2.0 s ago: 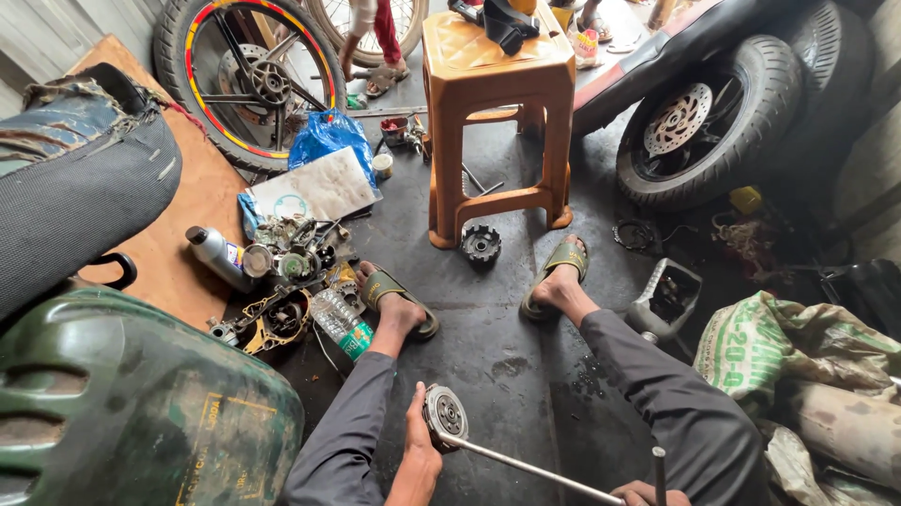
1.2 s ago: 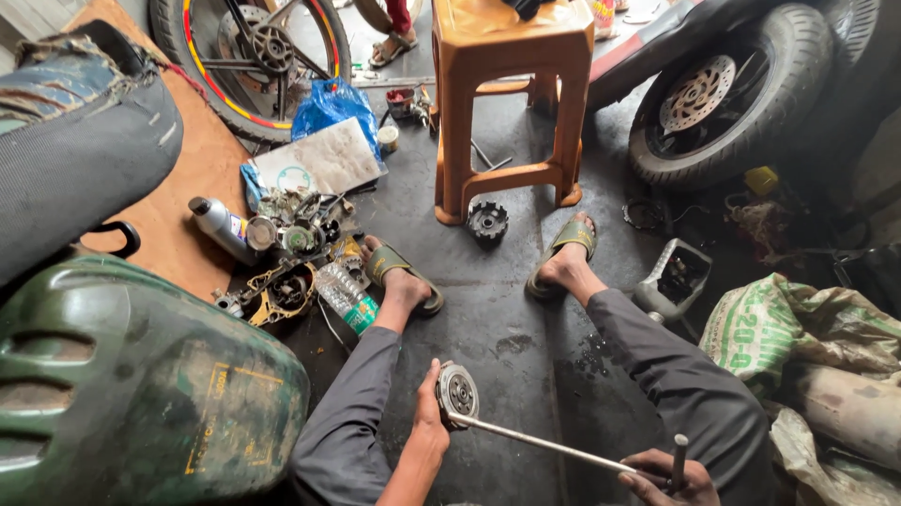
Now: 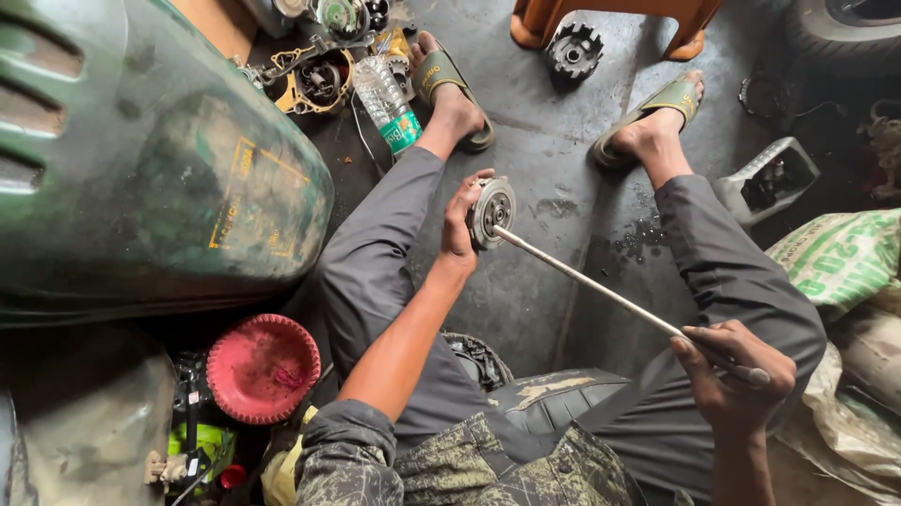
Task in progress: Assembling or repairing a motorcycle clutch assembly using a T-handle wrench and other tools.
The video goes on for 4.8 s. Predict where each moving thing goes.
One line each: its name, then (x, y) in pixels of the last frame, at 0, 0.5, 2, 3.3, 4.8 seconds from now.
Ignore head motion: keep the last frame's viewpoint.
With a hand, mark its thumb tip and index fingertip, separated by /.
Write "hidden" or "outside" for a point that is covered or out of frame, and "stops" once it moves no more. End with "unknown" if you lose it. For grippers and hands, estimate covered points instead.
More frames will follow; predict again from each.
round metal clutch assembly: (491, 212) (491, 233) (476, 211) (468, 199) (423, 65)
long steel T-handle wrench: (605, 292) (606, 288) (582, 262) (575, 250) (544, 201)
left hand: (475, 189)/(491, 172) (479, 200)/(497, 194) (488, 195)/(488, 190) (482, 188)/(479, 175) (417, 24)/(439, 15)
right hand: (676, 334)/(693, 324) (666, 324)/(684, 312) (660, 257)/(654, 280) (655, 250)/(648, 273) (599, 277)/(581, 290)

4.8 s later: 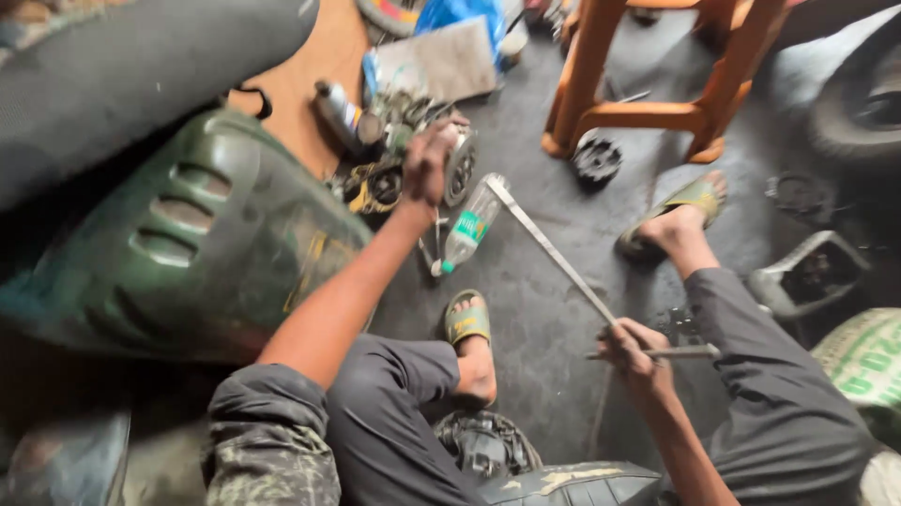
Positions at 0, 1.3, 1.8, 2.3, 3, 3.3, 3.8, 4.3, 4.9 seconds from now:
round metal clutch assembly: (456, 164) (480, 194) (486, 211) (485, 228) (507, 206) (515, 201) (512, 200) (573, 163) (501, 147)
long steel T-handle wrench: (563, 264) (557, 301) (565, 302) (572, 309) (585, 299) (587, 296) (584, 297) (586, 285) (598, 267)
left hand: (451, 138)/(467, 131) (474, 157)/(491, 162) (507, 196)/(508, 191) (509, 221)/(505, 206) (521, 218)/(521, 194) (527, 214)/(526, 188) (527, 212)/(521, 188) (576, 186)/(586, 148) (509, 121)/(511, 106)
right hand: (616, 331)/(601, 345) (607, 358)/(610, 357) (617, 353)/(624, 354) (630, 348)/(635, 353) (653, 332)/(654, 355) (654, 329)/(651, 349) (646, 326)/(646, 353) (623, 331)/(626, 351) (654, 328)/(643, 346)

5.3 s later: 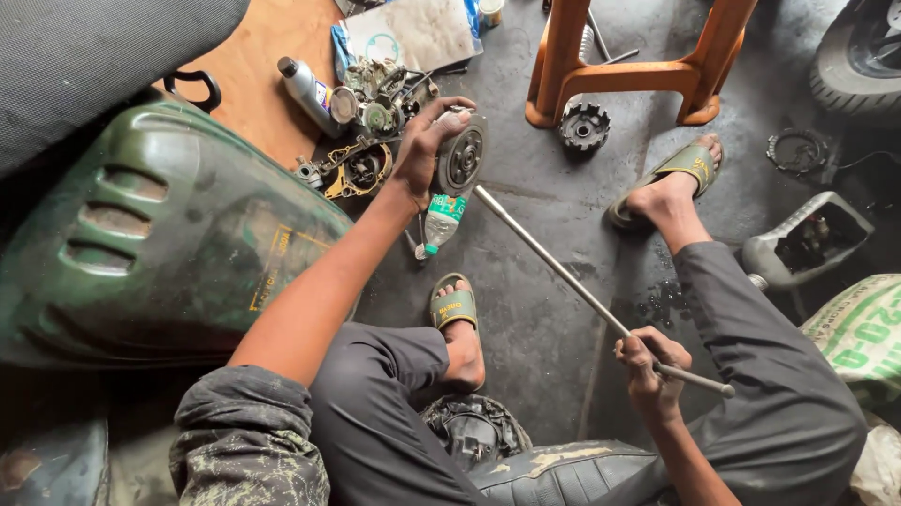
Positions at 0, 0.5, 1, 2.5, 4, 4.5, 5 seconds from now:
round metal clutch assembly: (460, 152) (474, 164) (468, 185) (480, 218) (535, 181) (558, 182) (566, 184)
long steel T-handle wrench: (560, 271) (562, 271) (550, 287) (580, 289) (604, 279) stops
left hand: (462, 116)/(472, 106) (489, 141)/(495, 129) (496, 165)/(495, 160) (504, 214)/(497, 203) (545, 206)/(547, 171) (566, 204)/(566, 163) (575, 207)/(577, 165)
right hand: (633, 337)/(623, 347) (630, 338)/(626, 345) (608, 345)/(615, 352) (660, 305)/(658, 325) (678, 305)/(676, 325) (655, 308)/(661, 329) (642, 312)/(651, 337)

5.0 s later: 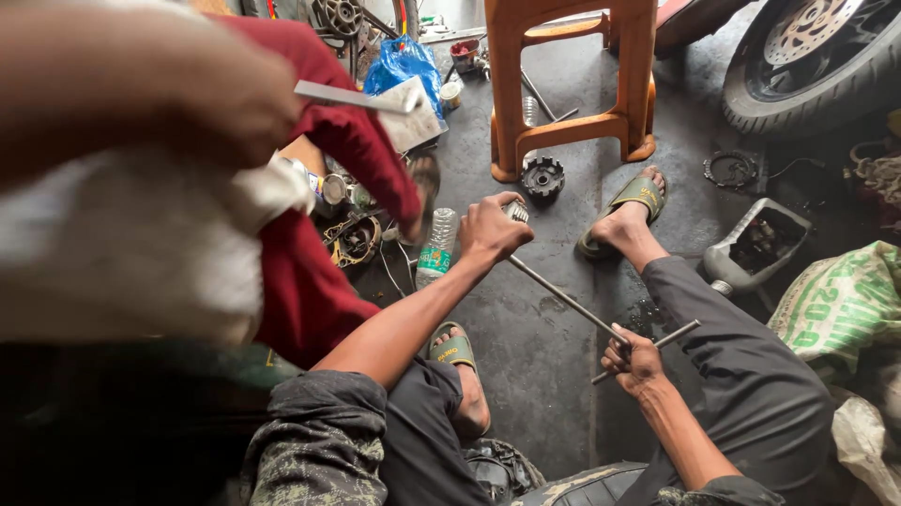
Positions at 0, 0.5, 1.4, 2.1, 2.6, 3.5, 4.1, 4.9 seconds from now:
round metal clutch assembly: (514, 216) (503, 211) (494, 223) (429, 198) (430, 216) (435, 233) (437, 234) (441, 230)
long steel T-handle wrench: (570, 302) (574, 291) (559, 299) (536, 276) (521, 285) (528, 294) stops
left hand: (525, 234)/(521, 200) (521, 226)/(509, 193) (511, 234)/(495, 207) (447, 202)/(444, 171) (445, 210)/(447, 185) (456, 224)/(455, 208) (460, 224)/(455, 218) (464, 214)/(457, 213)
right hand: (616, 325)/(630, 346) (654, 312)/(649, 320) (607, 315)/(625, 324) (586, 325)/(579, 329) (578, 330)/(578, 326) (591, 329)/(592, 324) (584, 336)/(585, 325) (586, 340)/(585, 328)

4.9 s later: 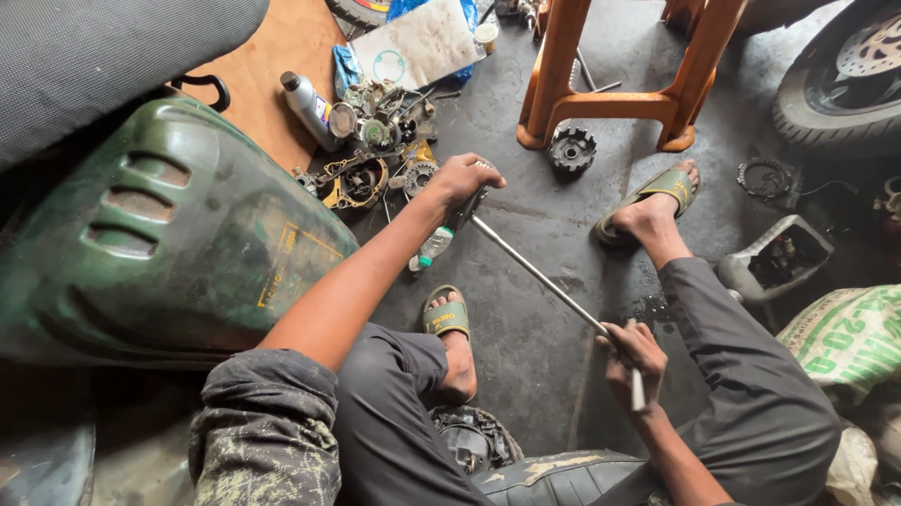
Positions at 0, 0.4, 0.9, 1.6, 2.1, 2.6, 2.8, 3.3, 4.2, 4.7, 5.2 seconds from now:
round metal clutch assembly: (472, 195) (476, 193) (488, 187) (471, 229) (464, 218) (461, 233) (462, 232) (464, 232) (475, 214) (482, 202) (484, 201)
left hand: (500, 183)/(491, 181) (505, 190)/(495, 181) (507, 200)/(498, 177) (496, 228)/(494, 210) (487, 213)/(483, 196) (486, 223)/(483, 212) (485, 223)/(482, 214) (490, 218)/(485, 210) (496, 213)/(493, 196) (501, 203)/(497, 183) (505, 206)/(489, 180)
right hand: (601, 336)/(606, 325) (599, 339)/(604, 326) (612, 326)/(605, 338) (623, 326)/(623, 335) (615, 324)/(616, 332) (629, 316)/(629, 331) (628, 317)/(627, 328) (618, 322)/(616, 336) (620, 314)/(619, 326) (621, 317)/(616, 326) (619, 317)/(622, 339)

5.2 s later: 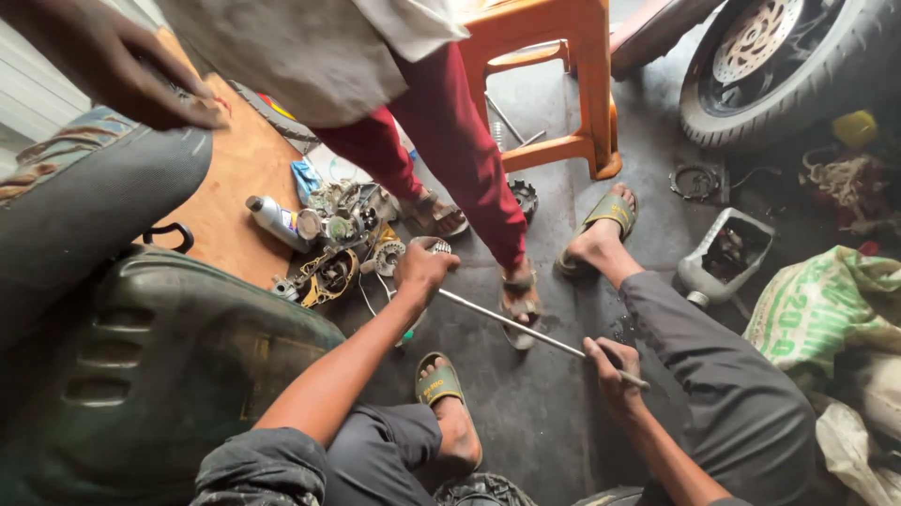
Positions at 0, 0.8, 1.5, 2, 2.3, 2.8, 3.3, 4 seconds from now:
round metal clutch assembly: (436, 260) (422, 260) (415, 249) (422, 250) (424, 257) (432, 263) (433, 274) (429, 280)
long steel T-handle wrench: (524, 329) (506, 323) (522, 296) (524, 307) (522, 307) (526, 315) (533, 316) (534, 316)
left hand: (456, 261)/(438, 239) (439, 258)/(434, 240) (420, 242)/(430, 216) (431, 245)/(439, 220) (434, 250)/(442, 227) (448, 267)/(449, 244) (449, 259)/(446, 244) (442, 251)/(446, 250)
right hand: (590, 340)/(600, 361) (569, 352)/(570, 356) (586, 339)/(583, 337) (583, 342)/(585, 339) (582, 343)/(584, 340) (587, 340)/(588, 348) (598, 335)/(601, 344) (600, 334)/(601, 348)

